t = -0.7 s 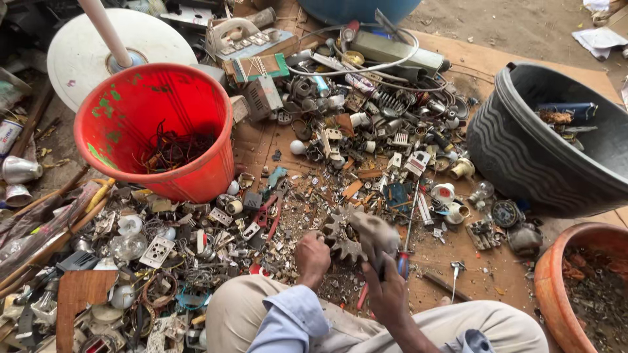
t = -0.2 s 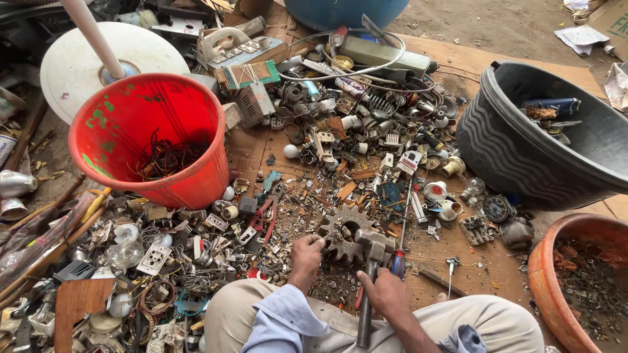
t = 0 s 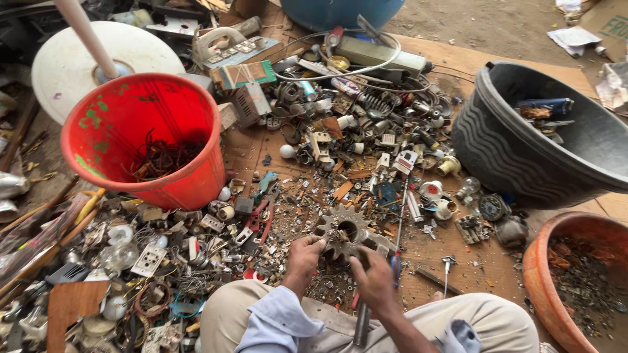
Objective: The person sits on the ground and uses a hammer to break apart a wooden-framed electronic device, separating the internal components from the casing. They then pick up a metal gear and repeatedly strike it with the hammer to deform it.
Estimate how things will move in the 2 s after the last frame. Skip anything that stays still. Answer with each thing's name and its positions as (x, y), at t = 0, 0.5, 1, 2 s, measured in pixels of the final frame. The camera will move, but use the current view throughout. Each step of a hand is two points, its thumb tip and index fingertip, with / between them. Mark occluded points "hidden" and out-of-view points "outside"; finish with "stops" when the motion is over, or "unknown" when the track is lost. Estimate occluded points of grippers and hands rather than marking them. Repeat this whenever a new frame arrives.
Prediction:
small broken electrical component: (334, 237) (338, 248) (351, 266) (340, 234)
left hand: (324, 241)/(327, 241) (330, 249)/(330, 249) (349, 257)/(353, 256) (311, 220)/(311, 215)
right hand: (356, 256)/(359, 252) (348, 239)/(344, 235) (351, 271)/(346, 266) (335, 243)/(335, 236)

